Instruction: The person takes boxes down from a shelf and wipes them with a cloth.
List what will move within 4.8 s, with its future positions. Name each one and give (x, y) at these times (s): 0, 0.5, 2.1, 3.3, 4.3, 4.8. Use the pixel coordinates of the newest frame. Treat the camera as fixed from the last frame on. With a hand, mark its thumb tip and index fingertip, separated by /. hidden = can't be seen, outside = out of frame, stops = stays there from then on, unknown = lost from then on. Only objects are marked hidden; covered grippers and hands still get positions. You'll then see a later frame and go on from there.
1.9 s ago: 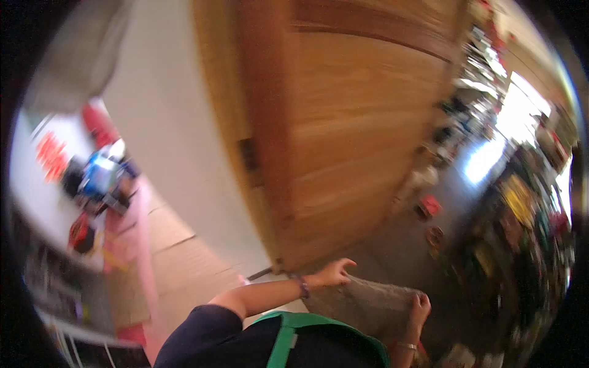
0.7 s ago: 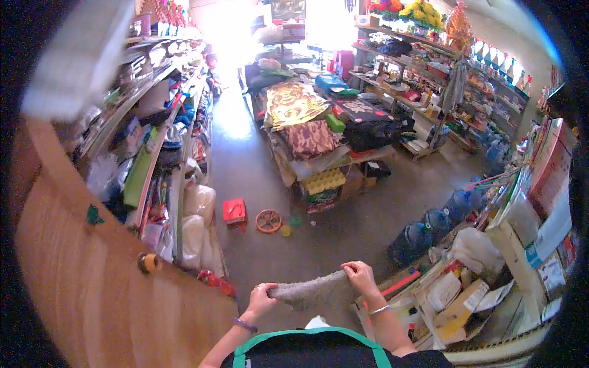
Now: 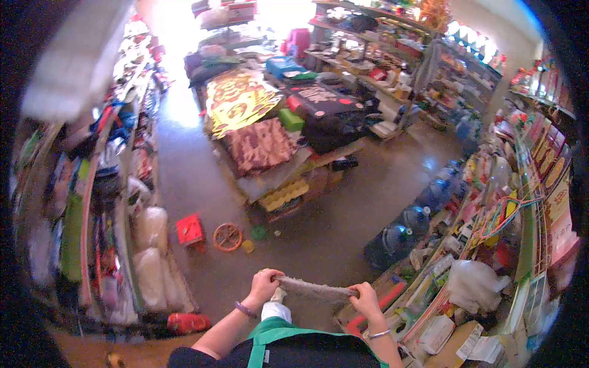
grey cleaning cloth: (316, 291) (328, 221) (414, 93) (460, 100) (472, 103) (475, 105)
left hand: (277, 280)/(282, 275) (297, 210)/(300, 207) (418, 99)/(419, 97) (457, 99)/(458, 99) (464, 98)/(465, 101) (462, 97)/(462, 99)
right hand: (352, 298)/(353, 290) (367, 233)/(365, 231) (423, 94)/(423, 90) (454, 95)/(454, 95) (473, 102)/(471, 101) (477, 104)/(476, 104)

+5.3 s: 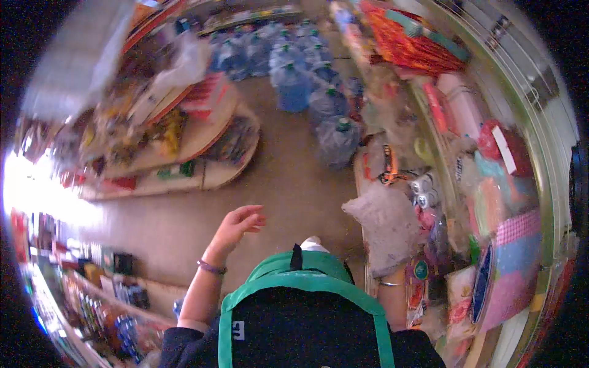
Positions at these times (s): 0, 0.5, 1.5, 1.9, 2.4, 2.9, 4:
grey cleaning cloth: (387, 225) (445, 161) (529, 64) (538, 71) (541, 80) (539, 76) (394, 121)
stack of two shirt boxes: (513, 45) (513, 45) (511, 43) (515, 45) (516, 51) (512, 45) (417, 54)
left hand: (257, 212)/(262, 206) (315, 83)/(317, 83) (477, 1)/outside outside outside/(482, 5) outside outside/(367, 12)
right hand: (399, 223)/(390, 217) (466, 170)/(461, 164) (533, 49)/(535, 53) unknown

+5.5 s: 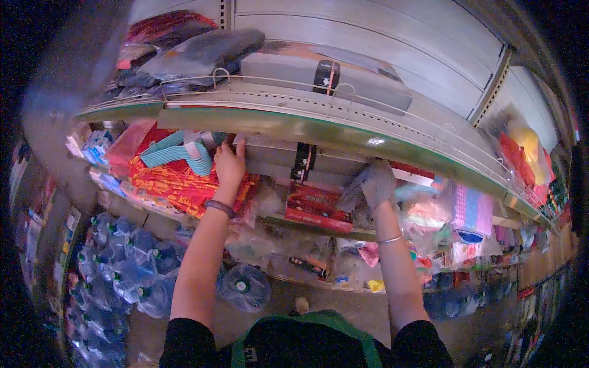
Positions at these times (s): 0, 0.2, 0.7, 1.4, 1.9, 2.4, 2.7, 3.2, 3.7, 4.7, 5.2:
grey cleaning cloth: (370, 186) (380, 197) (499, 174) (427, 111) (437, 106) (505, 197) (447, 283) (308, 307) (205, 320) (210, 320) (231, 290)
orange and white shirt box: (324, 74) (324, 74) (324, 74) (333, 66) (355, 48) (429, 101) (299, 249) (208, 282) (211, 279) (240, 303) (219, 304)
left hand: (241, 141)/(227, 138) (245, 157)/(229, 143) (272, 50)/(259, 35) (276, 40)/(267, 37) (275, 10)/(272, 15) (213, 142)/(234, 110) (186, 301)/(196, 249) (184, 346)/(155, 299) (196, 349)/(166, 306) (212, 351)/(186, 325) (201, 355)/(173, 322)
right hand: (368, 173)/(373, 163) (384, 185)/(389, 176) (495, 143)/(489, 120) (403, 92)/(402, 90) (424, 77)/(418, 73) (520, 157)/(520, 141) (465, 244)/(459, 213) (304, 302)/(298, 266) (207, 333)/(198, 314) (202, 303)/(191, 285) (202, 288)/(204, 271)

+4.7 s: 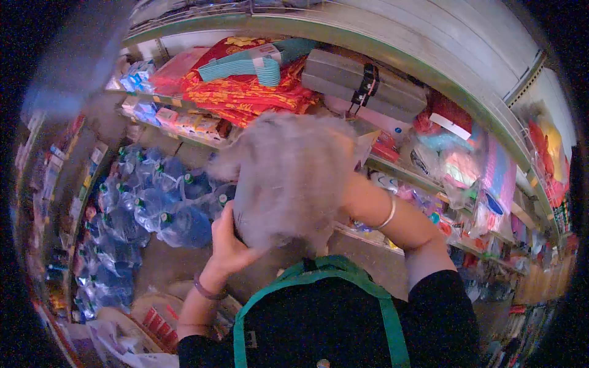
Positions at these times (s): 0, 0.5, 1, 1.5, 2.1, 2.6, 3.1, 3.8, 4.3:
grey cleaning cloth: (290, 179) (314, 155) (359, 130) (341, 145) (352, 131) (287, 194) (305, 156) (280, 187) (274, 180)
orange and white shirt box: (308, 184) (282, 187) (271, 181) (234, 150) (226, 141) (216, 125) (197, 159) (189, 152) (176, 151)
left hand: (265, 239)/(243, 204) (251, 243)/(227, 204) (228, 249)/(194, 208) (195, 244)/(156, 212) (202, 250)/(188, 224) (211, 226)/(215, 206) (179, 208)/(183, 190) (180, 208)/(195, 183) (173, 210)/(188, 184)
right hand: (286, 160)/(283, 135) (286, 149)/(291, 133) (354, 107)/(354, 94) (335, 142)/(342, 125) (328, 121)/(325, 108) (280, 206)/(273, 188) (293, 154)/(289, 141) (265, 191)/(266, 171) (257, 187)/(258, 165)

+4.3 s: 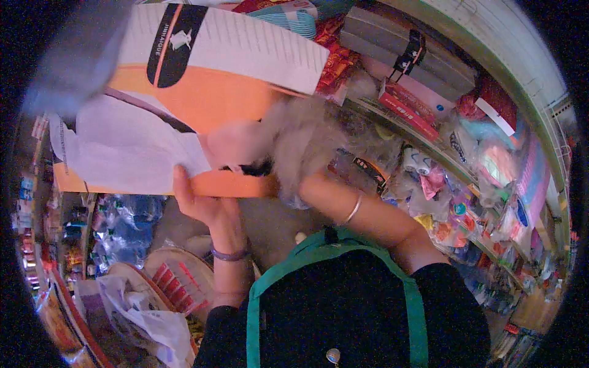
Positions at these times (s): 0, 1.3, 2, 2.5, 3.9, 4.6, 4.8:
grey cleaning cloth: (296, 143) (331, 184) (362, 116) (363, 108) (322, 107) (339, 123) (351, 161)
orange and white shirt box: (184, 106) (231, 147) (276, 168) (282, 171) (308, 172) (283, 164) (269, 164)
left hand: (174, 171)/(195, 141) (220, 199)/(219, 181) (253, 227)/(245, 202) (257, 226)/(247, 200) (283, 231)/(278, 201) (275, 229)/(269, 205) (265, 227)/(259, 207)
right hand: (276, 148)/(280, 124) (328, 178)/(318, 183) (351, 94)/(344, 72) (360, 89)/(369, 76) (326, 113)/(317, 88) (345, 139)/(341, 125) (337, 194)/(331, 184)

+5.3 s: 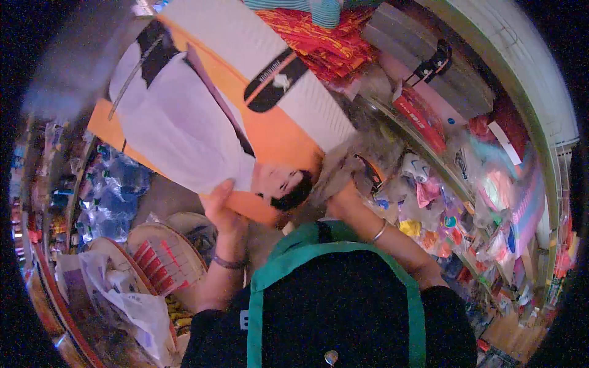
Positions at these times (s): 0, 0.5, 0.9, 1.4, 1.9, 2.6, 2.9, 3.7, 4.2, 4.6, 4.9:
grey cleaning cloth: (336, 175) (374, 132) (382, 90) (379, 100) (367, 100) (277, 188) (371, 73) (266, 131) (258, 141) (259, 156) (253, 181)
orange and white shirt box: (221, 112) (249, 116) (258, 103) (245, 102) (256, 94) (249, 87) (248, 107) (260, 148) (271, 158) (278, 161) (277, 158)
left hand: (219, 183)/(214, 164) (146, 208)/(171, 172) (181, 177)/(183, 166) (188, 188)/(192, 174) (211, 190)/(219, 177) (225, 164)/(230, 152) (223, 195)/(224, 182) (239, 201)/(238, 190) (238, 200)/(241, 190) (237, 203)/(243, 189) (236, 199)/(242, 183)
right hand: (316, 188)/(312, 175) (366, 120)/(359, 109) (377, 93)/(367, 77) (373, 94)/(371, 88) (345, 88)/(338, 81) (260, 184)/(253, 177) (340, 66)/(339, 63) (278, 134)/(263, 121) (263, 148)/(255, 137) (272, 175)/(242, 156) (254, 204)/(225, 195)

